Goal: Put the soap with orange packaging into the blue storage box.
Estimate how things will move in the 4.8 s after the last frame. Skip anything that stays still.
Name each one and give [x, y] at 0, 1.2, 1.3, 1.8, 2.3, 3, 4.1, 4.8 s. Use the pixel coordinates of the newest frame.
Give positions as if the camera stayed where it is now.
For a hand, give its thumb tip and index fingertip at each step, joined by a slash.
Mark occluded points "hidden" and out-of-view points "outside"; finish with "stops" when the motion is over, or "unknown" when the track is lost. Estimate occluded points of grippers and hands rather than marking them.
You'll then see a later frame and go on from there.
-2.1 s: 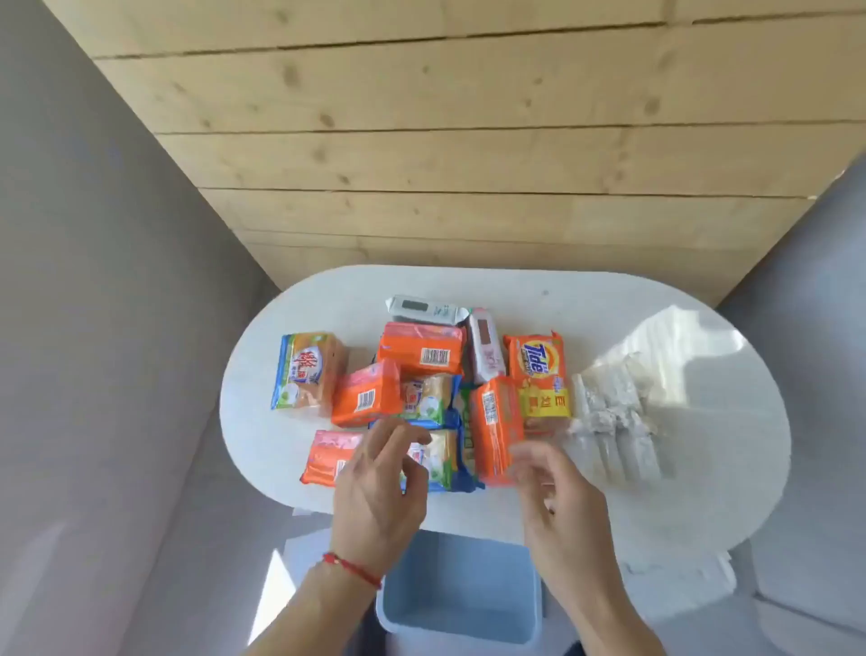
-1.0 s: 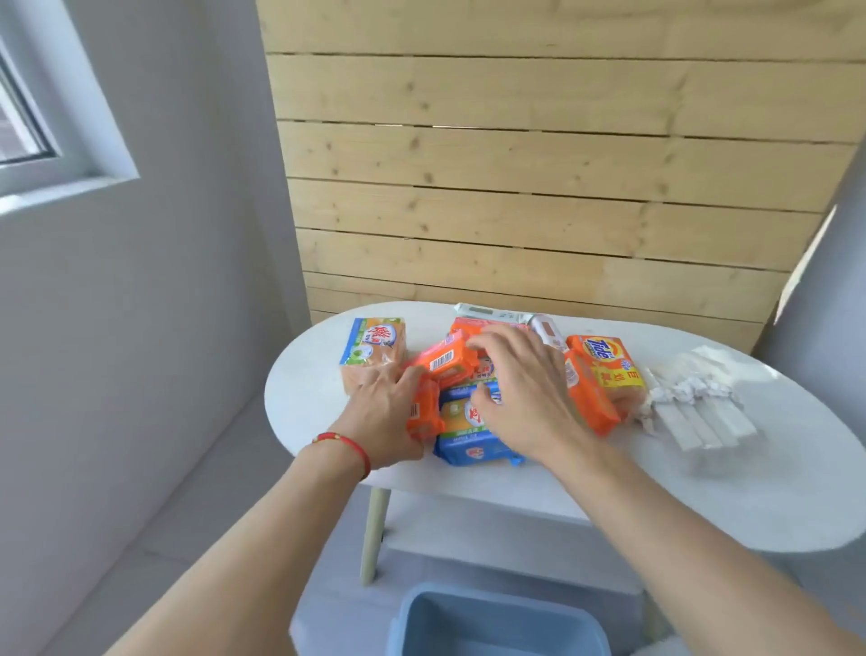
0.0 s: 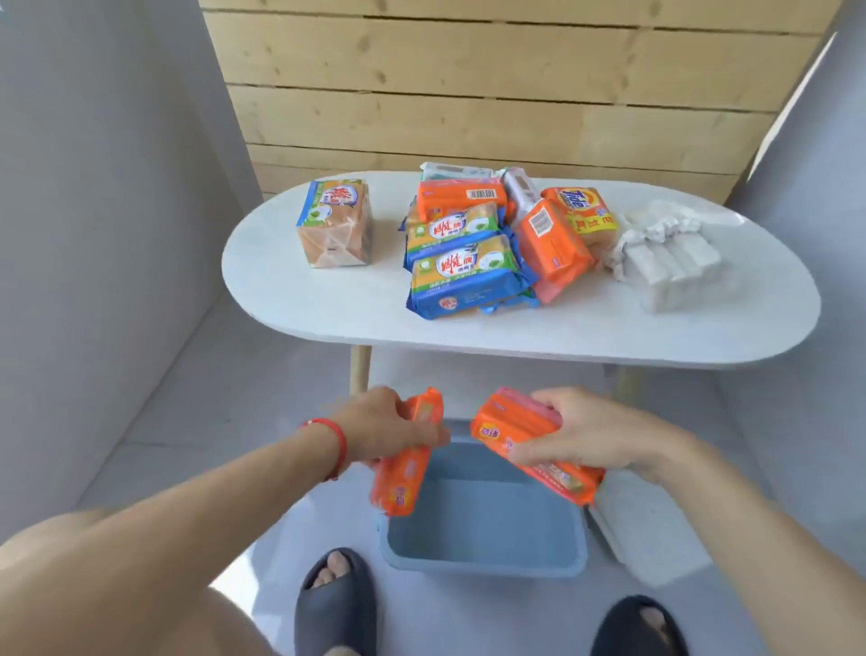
orange-wrapped soap bar: [407, 453] [386, 533] [377, 529] [488, 524] [480, 535] [472, 525] stops
orange-wrapped soap bar: [537, 446] [432, 529] stops
orange-wrapped soap bar: [461, 197] [461, 197] [461, 197] [461, 197] [461, 197] [461, 197] [475, 193] [509, 253]
orange-wrapped soap bar: [552, 248] [552, 248] [552, 248] [552, 248] [552, 248] [552, 248] [550, 240] [606, 255]
left hand: [450, 435]/[411, 431] [414, 498]/[369, 507] [406, 494]/[356, 497] [409, 488]/[387, 481] [408, 497]/[401, 499] [430, 440]/[418, 436] [469, 200]/[455, 178] [469, 222]/[509, 257]
right hand: [511, 460]/[521, 437] [451, 541]/[450, 531] [446, 518]/[452, 532] [481, 513]/[483, 508] [493, 518]/[496, 516] [456, 462]/[457, 478] [535, 253]/[570, 217] [598, 257]/[591, 256]

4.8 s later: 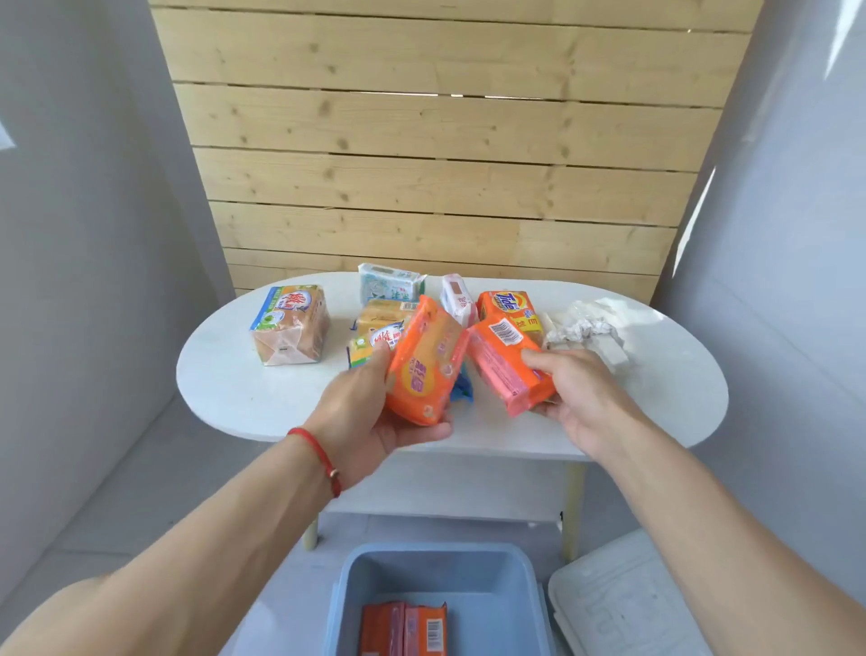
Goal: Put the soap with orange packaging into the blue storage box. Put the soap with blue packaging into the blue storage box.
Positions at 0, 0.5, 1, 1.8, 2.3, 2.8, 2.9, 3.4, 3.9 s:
orange-wrapped soap bar: [426, 361] [404, 603] [389, 627] [404, 630] [378, 655] outside outside stops
orange-wrapped soap bar: [510, 363] [521, 557] [471, 626] [459, 646] stops
blue and yellow wrapped soap bar: [457, 385] [457, 385] [457, 385] [457, 385] [457, 385] [457, 385] [457, 385] [457, 385] [412, 378]
left hand: [393, 334]/[432, 362] [420, 604]/[411, 607] [393, 628]/[374, 624] [369, 636]/[374, 623] [340, 642]/[334, 601] outside/[331, 606] [336, 647]/[330, 605] [335, 438]/[354, 405] [403, 409]/[387, 365]
right hand: [517, 359]/[510, 358] [541, 572]/[517, 558] [461, 624]/[482, 627] [405, 613]/[408, 620] [407, 652]/[399, 591] outside/[381, 596] [396, 621]/[400, 581] [368, 488]/[360, 483] [423, 414]/[415, 396]

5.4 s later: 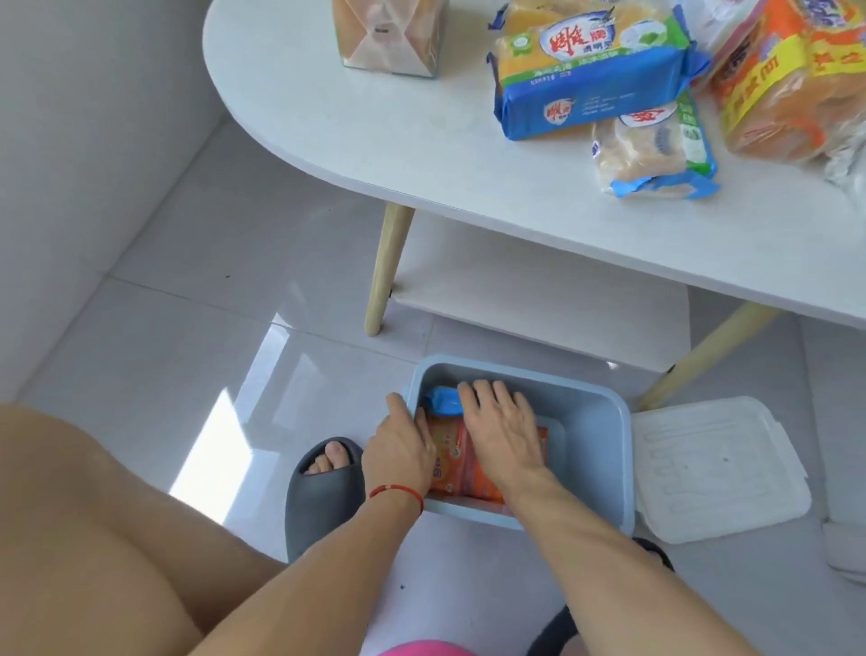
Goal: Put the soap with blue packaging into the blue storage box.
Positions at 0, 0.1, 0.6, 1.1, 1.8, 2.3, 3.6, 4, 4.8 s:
blue and yellow wrapped soap bar: [593, 68] [593, 68] [593, 68] [593, 68] [593, 68] [593, 68] [597, 66] [612, 414] [549, 418]
left hand: [420, 405]/[406, 416] [420, 407]/[406, 418] [419, 408]/[407, 419] [420, 406]/[409, 416] [424, 410]/[411, 416] [425, 409]/[412, 414] [577, 129]/[536, 37] [673, 484]/[584, 399] [429, 414]/[418, 362]
right hand: [497, 431]/[476, 393] [498, 438]/[474, 397] [532, 467]/[487, 401] [523, 433]/[480, 378] [518, 440]/[486, 392] [500, 448]/[498, 399] [706, 203]/[667, 201] [603, 434]/[600, 431] [574, 445]/[552, 410]

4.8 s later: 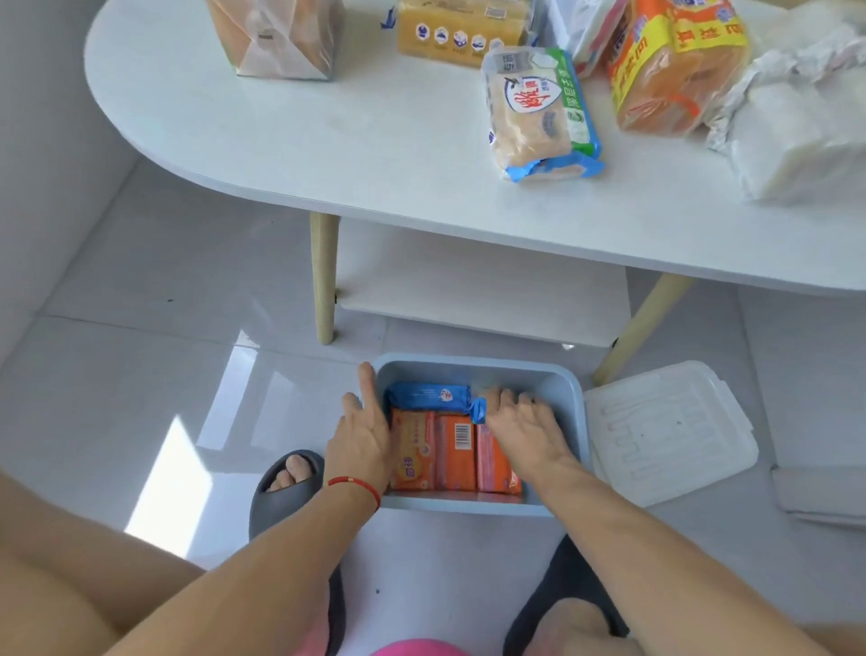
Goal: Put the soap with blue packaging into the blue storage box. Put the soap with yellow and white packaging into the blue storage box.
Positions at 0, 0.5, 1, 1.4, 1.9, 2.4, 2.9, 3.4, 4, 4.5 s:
yellow-wrapped soap bar: [463, 27] [463, 27] [463, 27] [463, 27] [463, 27] [463, 27] [472, 26] [423, 71] [451, 365] [461, 451]
white and pink wrapped soap bar: [585, 27] [585, 27] [585, 27] [585, 27] [585, 27] [585, 27] [585, 27] outside [662, 251] [527, 451]
left hand: [383, 415]/[366, 364] [387, 418]/[370, 368] [388, 418]/[368, 368] [390, 418]/[369, 368] [379, 391]/[377, 355] [443, 99]/[468, 38] [468, 48]/[457, 10] [451, 53]/[374, 31] [478, 361]/[465, 365] [493, 432]/[452, 428]
right hand: [529, 428]/[506, 396] [514, 429]/[494, 393] [517, 449]/[499, 387] [494, 457]/[491, 390] [503, 406]/[477, 393] [571, 136]/[543, 99] [590, 44]/[576, 26] [590, 6]/outside [702, 275]/[617, 219] [531, 458]/[537, 437]

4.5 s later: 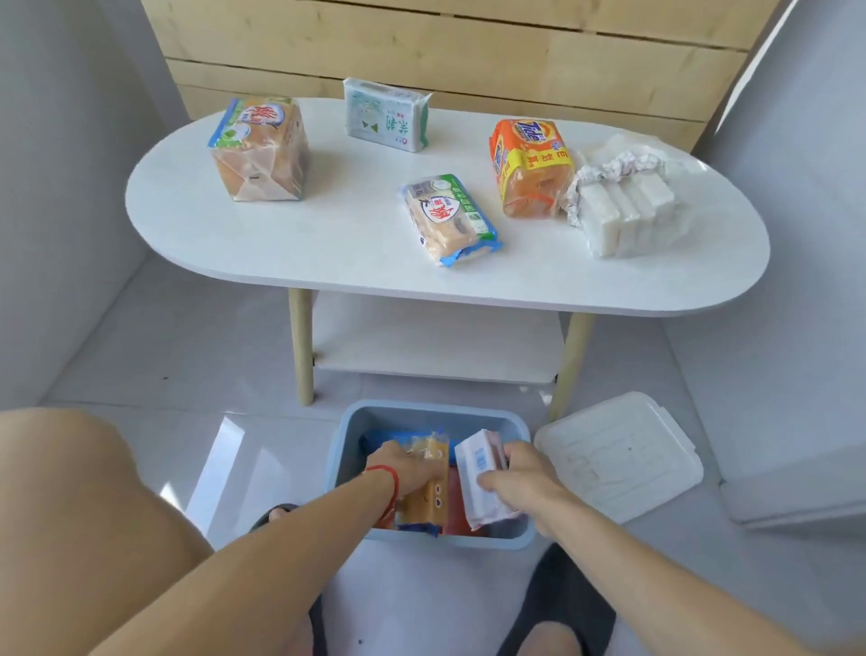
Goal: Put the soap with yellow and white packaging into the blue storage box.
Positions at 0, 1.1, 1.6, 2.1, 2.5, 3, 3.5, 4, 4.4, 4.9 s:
yellow-wrapped soap bar: [426, 483] [420, 501] stops
white and pink wrapped soap bar: [484, 477] [459, 501] [455, 507] [452, 505] [458, 500] stops
white and green wrapped pack: [386, 115] [386, 115] [386, 115] [386, 115] [386, 115] [386, 115] [381, 125] [420, 158] [495, 481] [487, 467]
left hand: [450, 460]/[416, 462] [407, 513]/[413, 474] [386, 493]/[370, 456] [379, 492]/[345, 449] [407, 380]/[423, 366] [297, 171]/[308, 128] [305, 176]/[327, 163] [343, 204]/[375, 216] [398, 485]/[424, 480] [377, 508]/[379, 483]
right hand: [484, 480]/[490, 462] [464, 515]/[474, 485] [459, 527]/[466, 490] [466, 522]/[465, 491] [427, 395]/[398, 399] [398, 143]/[376, 134] [380, 127]/[395, 119] [401, 136]/[439, 137] [481, 475]/[503, 469] [484, 501]/[497, 472]

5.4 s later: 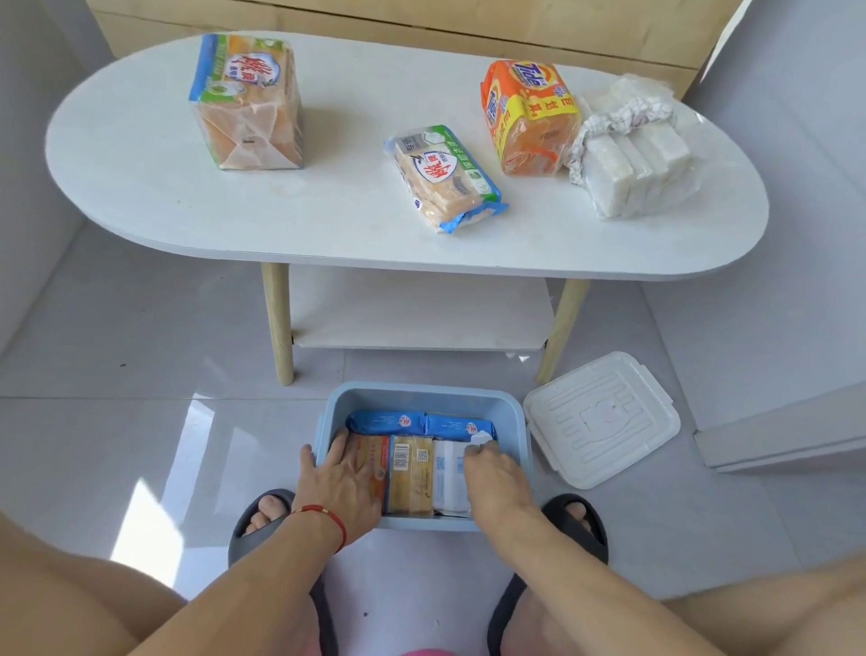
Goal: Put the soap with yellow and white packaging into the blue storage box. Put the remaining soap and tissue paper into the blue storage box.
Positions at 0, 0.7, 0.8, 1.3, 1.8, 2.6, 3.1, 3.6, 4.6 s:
white and green wrapped pack: [482, 445] [486, 460] [487, 458] [486, 463] [484, 470] stops
clear-wrapped tan soap multipack: [249, 103] [249, 103] [249, 103] [249, 103] [249, 103] [294, 106] [318, 131] [352, 440] [367, 463]
orange and yellow Tide soap pack: [529, 116] [529, 116] [529, 116] [529, 116] [529, 116] [475, 103] [514, 68] [480, 393] [411, 461]
left hand: [381, 485]/[375, 462] [382, 488]/[376, 460] [382, 489]/[377, 460] [381, 490]/[378, 459] [426, 257]/[407, 276] [326, 77]/[260, 54] [322, 102]/[319, 113] [378, 426]/[355, 430] [369, 465]/[334, 408]
right hand: [485, 491]/[479, 463] [468, 495]/[469, 478] [461, 490]/[466, 468] [446, 493]/[450, 487] [495, 269]/[471, 280] [466, 120]/[497, 79] [523, 32]/outside [475, 398]/[475, 350] [402, 468]/[420, 445]

